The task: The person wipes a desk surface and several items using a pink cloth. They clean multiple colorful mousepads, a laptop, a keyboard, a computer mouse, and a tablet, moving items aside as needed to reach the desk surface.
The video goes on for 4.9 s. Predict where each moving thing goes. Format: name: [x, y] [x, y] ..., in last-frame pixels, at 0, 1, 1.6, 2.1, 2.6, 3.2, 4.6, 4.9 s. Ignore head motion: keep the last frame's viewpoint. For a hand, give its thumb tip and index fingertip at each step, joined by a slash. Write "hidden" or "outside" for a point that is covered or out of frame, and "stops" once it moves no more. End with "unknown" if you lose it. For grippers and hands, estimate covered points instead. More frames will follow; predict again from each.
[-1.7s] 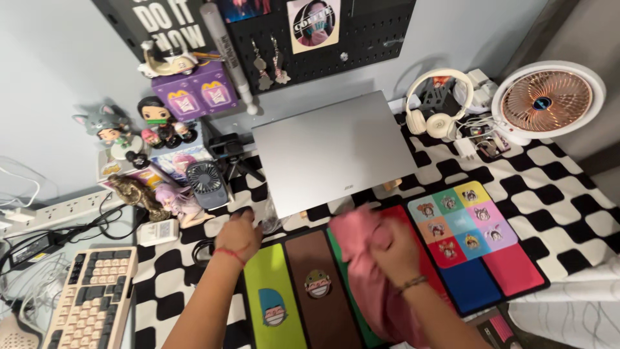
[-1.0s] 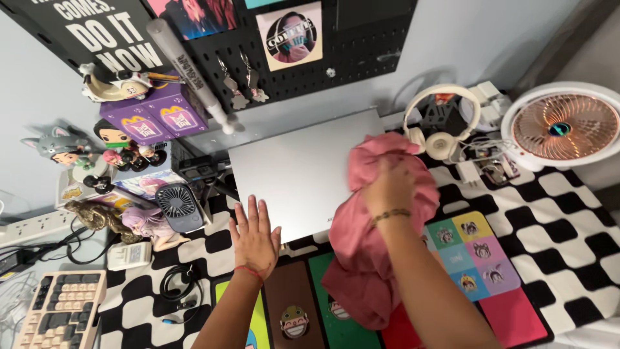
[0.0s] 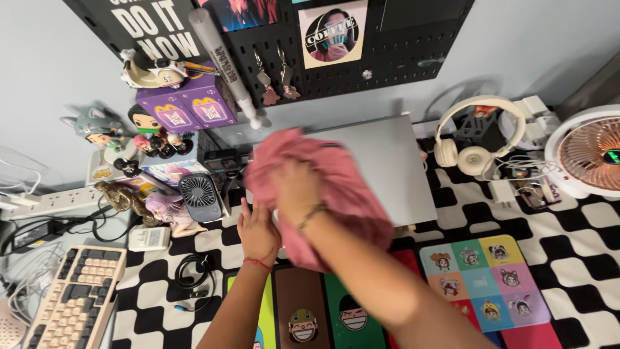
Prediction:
pink cloth: [320, 194] [348, 260] [353, 278] [394, 348] outside outside outside outside
left hand: [266, 218]/[260, 198] [310, 220]/[301, 190] [260, 320]/[268, 287] [273, 314]/[285, 283] outside/[326, 310] outside/[323, 298] outside/[361, 348] outside
right hand: [278, 180]/[277, 171] [331, 283]/[328, 249] [320, 299]/[332, 262] outside outside outside outside outside

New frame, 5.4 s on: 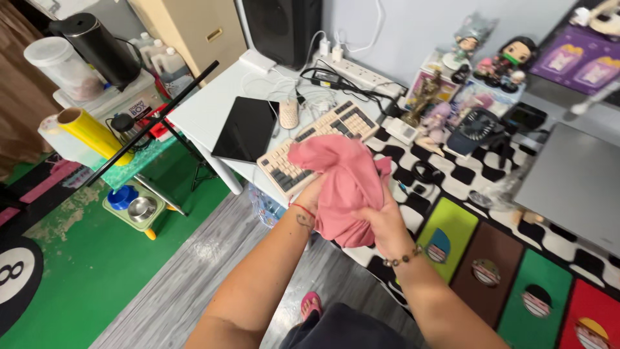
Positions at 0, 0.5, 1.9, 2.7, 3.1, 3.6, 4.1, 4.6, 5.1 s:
pink cloth: [344, 186] [210, 95] [235, 115] [235, 115] [235, 115] [255, 111] [243, 71] [268, 73] [312, 94]
tablet with navy cover: [246, 129] [246, 129] [271, 143] [270, 142] [245, 116] [169, 105] [200, 90] [238, 113] [238, 89]
left hand: [322, 152]/[357, 161] [181, 66]/[196, 67] [251, 148]/[243, 145] [245, 138]/[249, 152] [219, 114]/[238, 117] [145, 116]/[159, 104] [185, 101]/[205, 90] [222, 107]/[243, 100] [202, 97]/[232, 88]
right hand: [355, 213]/[360, 175] [336, 155]/[331, 153] [285, 150]/[294, 156] [282, 130]/[286, 139] [270, 114]/[268, 115] [247, 111]/[250, 118] [240, 71]/[238, 73] [229, 75]/[238, 59] [300, 56]/[307, 62]

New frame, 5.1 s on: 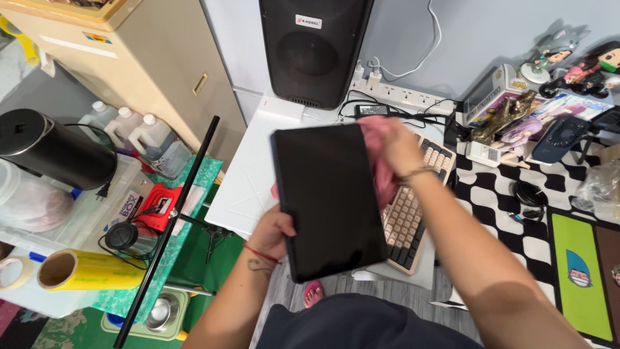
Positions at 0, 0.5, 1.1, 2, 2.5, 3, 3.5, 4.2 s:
pink cloth: [381, 155] [456, 218] [456, 212] [417, 196] [424, 198] [502, 198] [440, 192] [389, 192]
tablet with navy cover: [329, 201] [289, 180] [290, 177] [302, 191] [300, 191] [303, 185] [321, 186] [352, 240]
left hand: [288, 232]/[317, 199] [254, 223]/[277, 185] [260, 214]/[284, 183] [273, 225]/[293, 197] [274, 221]/[292, 198] [276, 214]/[295, 193] [292, 214]/[316, 198] [336, 230]/[362, 203]
right hand: [381, 124]/[380, 124] [439, 183]/[430, 186] [522, 199]/[488, 191] [455, 176]/[430, 171] [394, 226]/[392, 239] [486, 188]/[469, 182] [456, 171]/[441, 179] [346, 177]/[349, 174]

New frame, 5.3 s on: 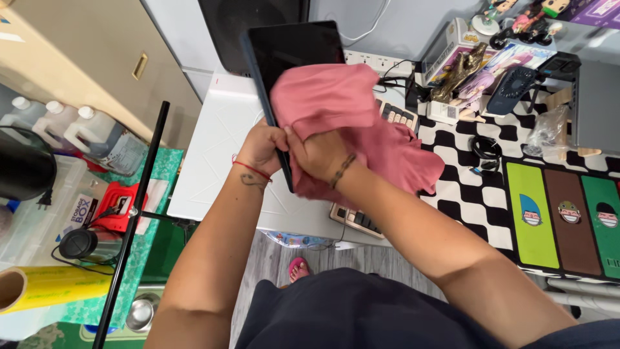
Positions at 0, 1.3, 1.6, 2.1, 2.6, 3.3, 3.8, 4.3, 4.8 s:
pink cloth: [349, 131] [398, 158] [378, 130] [381, 138] [397, 150] [396, 172] [386, 152] [382, 165] [388, 170]
tablet with navy cover: [298, 82] [322, 114] [324, 147] [323, 134] [329, 131] [334, 92] [318, 92] [300, 99] [305, 104]
left hand: [280, 146]/[295, 107] [305, 155]/[320, 117] [313, 164]/[333, 137] [310, 167]/[337, 138] [310, 162]/[330, 124] [347, 117]/[302, 90] [321, 147]/[337, 127] [281, 139]/[307, 116] [266, 91]/[297, 95]
right hand: [298, 127]/[297, 116] [350, 149]/[350, 138] [321, 135]/[315, 120] [321, 139]/[320, 124] [364, 107]/[372, 101] [358, 143]/[358, 136] [346, 145]/[344, 142] [382, 108]/[381, 108] [382, 118]/[367, 119]

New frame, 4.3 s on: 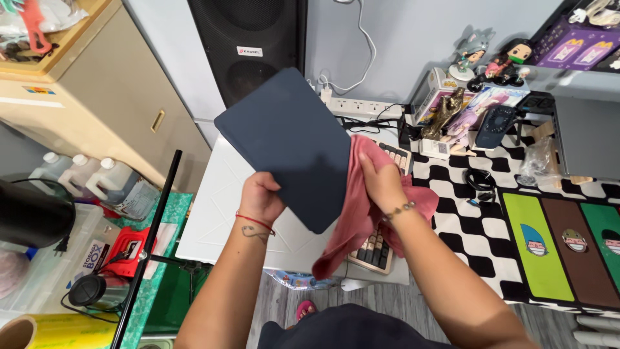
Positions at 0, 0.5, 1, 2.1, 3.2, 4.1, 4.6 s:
pink cloth: [370, 204] [377, 208] [371, 212] [391, 230] [391, 226] stops
tablet with navy cover: [289, 148] [295, 152] [305, 143] [317, 230] [314, 202] [319, 175] [321, 187]
left hand: [273, 185]/[296, 163] [258, 143]/[287, 145] [262, 128]/[272, 128] [313, 169]/[310, 159] [215, 111]/[238, 135] [326, 156]/[337, 151] [301, 156]/[322, 165]
right hand: [364, 153]/[365, 152] [366, 161]/[354, 162] [363, 169]/[354, 160] [374, 209]/[357, 212] [371, 187]/[356, 187] [352, 169]/[337, 172] [338, 184]/[325, 193]

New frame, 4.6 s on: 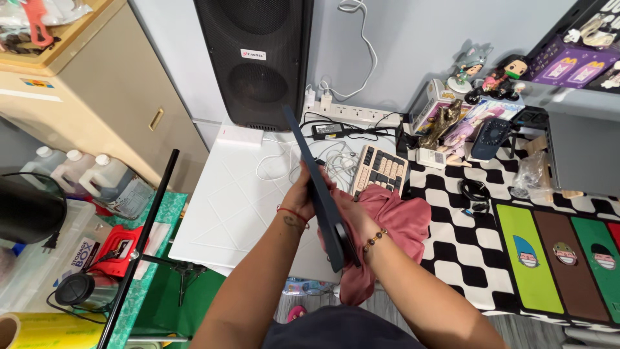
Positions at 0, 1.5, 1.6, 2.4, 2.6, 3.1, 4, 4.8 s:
pink cloth: [387, 231] [373, 216] [368, 213] [366, 222] [367, 207] [368, 191] [364, 222] [359, 241]
tablet with navy cover: [320, 194] [283, 141] [296, 160] [292, 140] [299, 121] [289, 143] [311, 145] [274, 196]
left hand: [301, 162]/[321, 171] [254, 109]/[252, 101] [275, 123]/[271, 115] [252, 105]/[252, 102] [302, 113]/[280, 111] [293, 184]/[311, 163] [283, 140]/[287, 128] [252, 197]/[248, 180]
right hand: [337, 191]/[323, 200] [341, 155]/[333, 156] [342, 138]/[340, 150] [338, 189]/[332, 189] [332, 177]/[331, 168] [336, 169]/[339, 169] [355, 177]/[339, 170] [404, 239]/[401, 237]

